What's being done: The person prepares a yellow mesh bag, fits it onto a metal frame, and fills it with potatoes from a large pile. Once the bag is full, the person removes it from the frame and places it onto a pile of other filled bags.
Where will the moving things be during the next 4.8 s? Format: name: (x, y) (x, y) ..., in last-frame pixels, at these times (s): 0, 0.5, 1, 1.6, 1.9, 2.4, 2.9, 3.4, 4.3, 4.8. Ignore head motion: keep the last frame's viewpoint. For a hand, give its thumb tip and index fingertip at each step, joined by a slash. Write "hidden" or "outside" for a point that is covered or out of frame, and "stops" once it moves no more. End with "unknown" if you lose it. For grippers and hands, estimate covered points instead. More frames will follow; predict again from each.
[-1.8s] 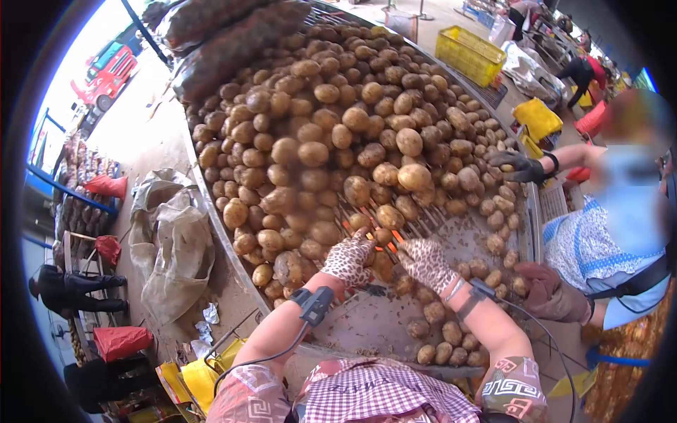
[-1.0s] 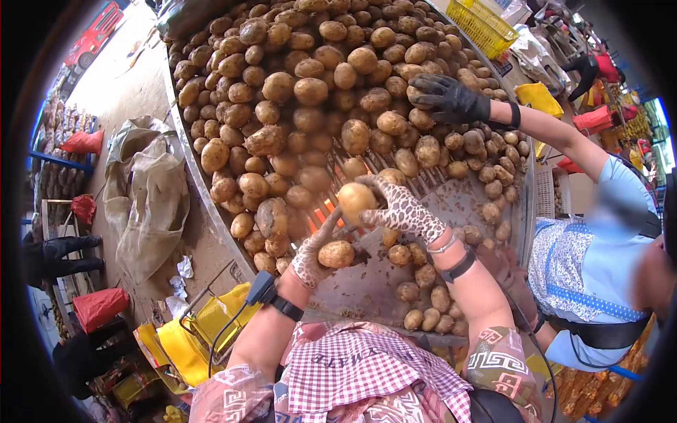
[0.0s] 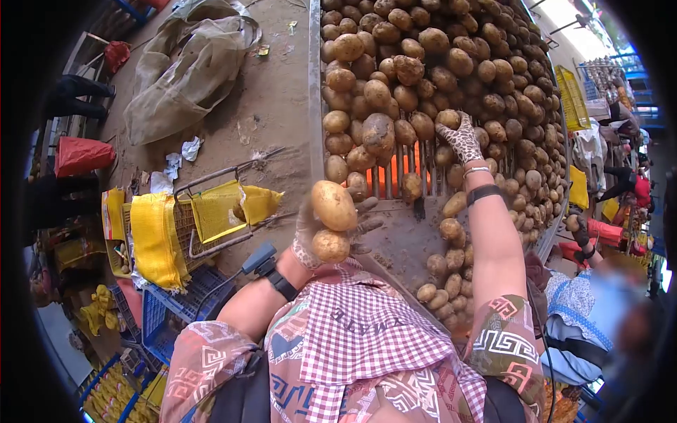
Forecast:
small oval potato: (330, 246) (222, 243) hidden hidden hidden hidden hidden hidden hidden hidden
large pale potato: (333, 205) (215, 214) hidden hidden hidden hidden hidden hidden hidden hidden
mottled brown potato: (449, 121) (254, 201) hidden hidden hidden hidden hidden hidden hidden hidden
large muddy potato: (378, 134) (378, 134) (361, 131) (420, 171) (432, 186) (289, 197) hidden hidden hidden hidden
round golden potato: (336, 169) (336, 169) (336, 169) (362, 168) (375, 168) (242, 201) hidden hidden hidden hidden
oval brown potato: hidden hidden hidden hidden hidden (340, 170) (340, 170) (340, 170) (363, 148) (439, 178)
round tan potato: hidden hidden hidden hidden hidden hidden hidden hidden (507, 171) (470, 193)
left hand: (304, 187)/(351, 181) (190, 217)/(217, 201) (201, 215)/(210, 212) (363, 169)/(366, 147) (368, 172)/(371, 150) (231, 208)/(238, 177) (216, 217)/(207, 205) (323, 158)/(334, 136) (386, 125)/(395, 127) (472, 165)/(469, 163)
right hand: (437, 126)/(458, 111) (252, 197)/(259, 182) (326, 151)/(333, 121) (441, 167)/(424, 160) (452, 191)/(444, 174) (280, 198)/(281, 176) (243, 219)/(242, 195) (387, 168)/(399, 154) (518, 154)/(506, 150) (474, 168)/(482, 157)

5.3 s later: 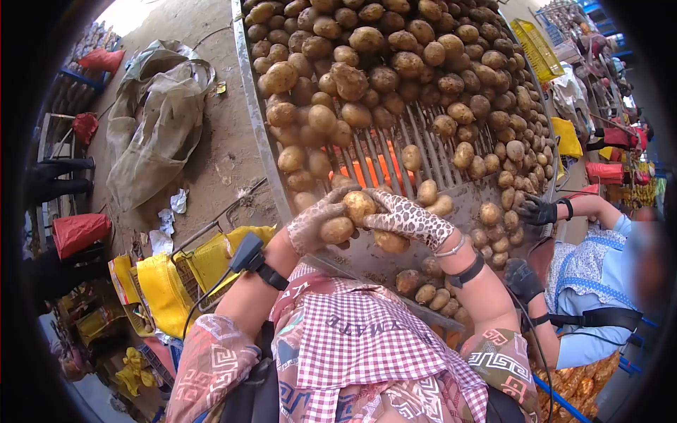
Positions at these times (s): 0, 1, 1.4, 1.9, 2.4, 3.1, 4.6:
round tan potato: (357, 115) (320, 128) (424, 189) hidden hidden (331, 248) hidden
round brown potato: hidden hidden (357, 131) (356, 129) (360, 160) (350, 221) hidden
left hand: (344, 207)/(356, 189) (203, 247)/(215, 234) (344, 169)/(347, 142) (378, 209)/(391, 198) (350, 145)/(363, 145) (327, 196)/(363, 205) (198, 269)/(209, 263)
right hand: (364, 219)/(361, 193) (320, 139)/(320, 111) (443, 175)/(429, 169) (365, 158)/(361, 124) (365, 176)/(381, 134) (356, 207)/(355, 186) (441, 154)/(454, 146)

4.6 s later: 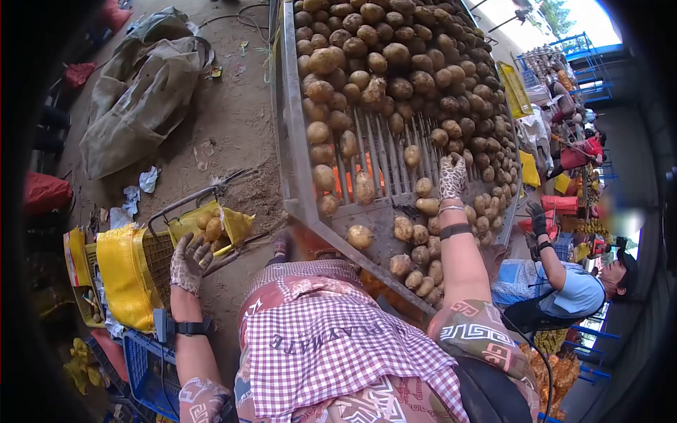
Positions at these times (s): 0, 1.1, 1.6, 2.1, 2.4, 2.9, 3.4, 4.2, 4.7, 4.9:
large golden potato: hidden (485, 228) (485, 228) (474, 215) (465, 228) (387, 245) (434, 270) (422, 239) (445, 236) (391, 252)
large mottled potato: hidden hidden hidden hidden (483, 185) (483, 185) (483, 185) (474, 181) (453, 207) (386, 221)
left hand: (184, 235)/(193, 233) (394, 274)/(400, 255) (389, 216)/(395, 195) (443, 208)/(438, 208) (442, 203)/(446, 213) (389, 221)/(383, 231) (430, 258)/(427, 260) (406, 217)/(408, 225) (426, 208)/(431, 213) (366, 230)/(382, 234)
right hand: (439, 155)/(448, 151) (417, 277)/(415, 272) (466, 255)/(470, 249) (471, 210)/(465, 201) (461, 228)/(452, 215) (432, 295)/(441, 281) (464, 241)/(471, 230) (473, 187)/(481, 174) (498, 208)/(475, 190) (411, 215)/(396, 206)

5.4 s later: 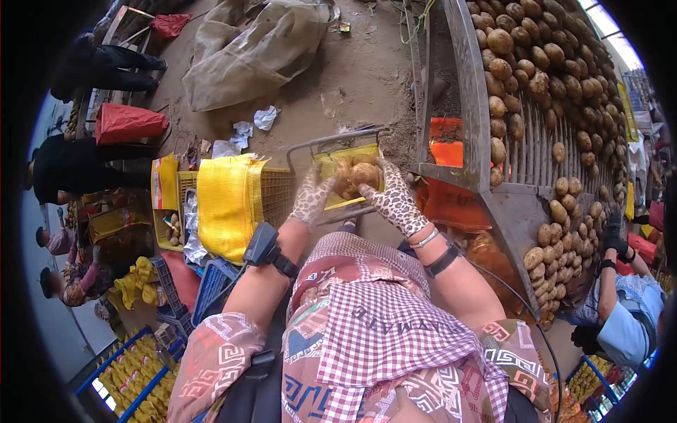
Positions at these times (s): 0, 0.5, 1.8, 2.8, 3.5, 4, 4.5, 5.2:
yellow mesh bag: (349, 176) (350, 175) (354, 171) (350, 168) (337, 172) (295, 208) (329, 275) (383, 389)
left hand: (333, 178)/(324, 168) (326, 182)/(317, 183) (318, 174)/(317, 176) (281, 126)/(282, 121) (294, 136)/(300, 120) (259, 170)/(258, 163) (286, 235)/(285, 226) (387, 361)/(384, 355)
right hand: (369, 186)/(379, 164) (319, 249)/(329, 229) (322, 258)/(329, 264) (329, 173)/(322, 178) (311, 191)/(303, 196) (273, 234)/(277, 236) (321, 307)/(321, 306) (374, 408)/(372, 405)

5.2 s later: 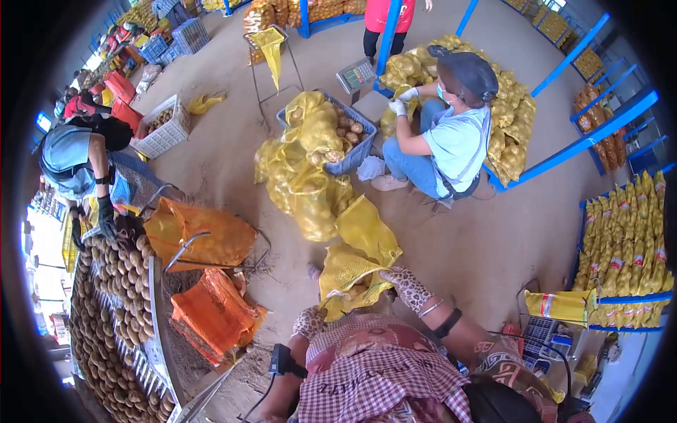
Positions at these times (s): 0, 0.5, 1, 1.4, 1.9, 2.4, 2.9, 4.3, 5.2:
yellow mesh bag: (352, 280) (340, 189) (357, 149) (373, 141) (366, 143) (354, 159) (343, 154) (323, 187) hidden
left hand: (324, 311)/(326, 312) (321, 241)/(320, 246) (322, 205)/(321, 215) (332, 185)/(330, 194) (343, 176)/(340, 181) (328, 185)/(328, 185) (319, 173)/(316, 178) (336, 351)/(330, 346) outside
right hand: (380, 271)/(379, 278) (385, 211)/(381, 223) (386, 188)/(385, 198) (390, 175)/(386, 180) (388, 161)/(387, 167) (372, 173)/(370, 179) (350, 181)/(351, 191) (369, 226)/(369, 221) (296, 394)/(296, 389)

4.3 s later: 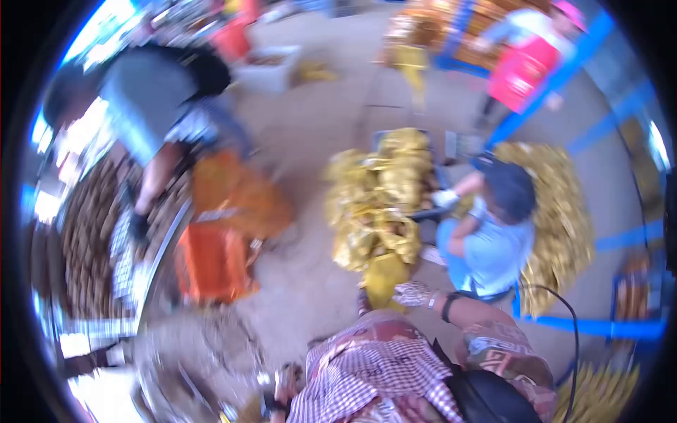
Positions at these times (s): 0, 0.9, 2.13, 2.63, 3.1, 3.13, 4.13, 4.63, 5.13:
yellow mesh bag: hidden outside outside outside outside outside (179, 417) (178, 415) (170, 402)
left hand: (300, 372)/(297, 364) outside outside outside outside outside (181, 422)/(181, 420) (182, 413)/(185, 410) (181, 407)/(182, 405)
right hand: (394, 300)/(396, 293) (247, 384)/(249, 380) (227, 400)/(230, 395) (229, 364)/(230, 359) outside outside (178, 410)/(178, 407) (182, 395)/(177, 385) (171, 385)/(171, 385)

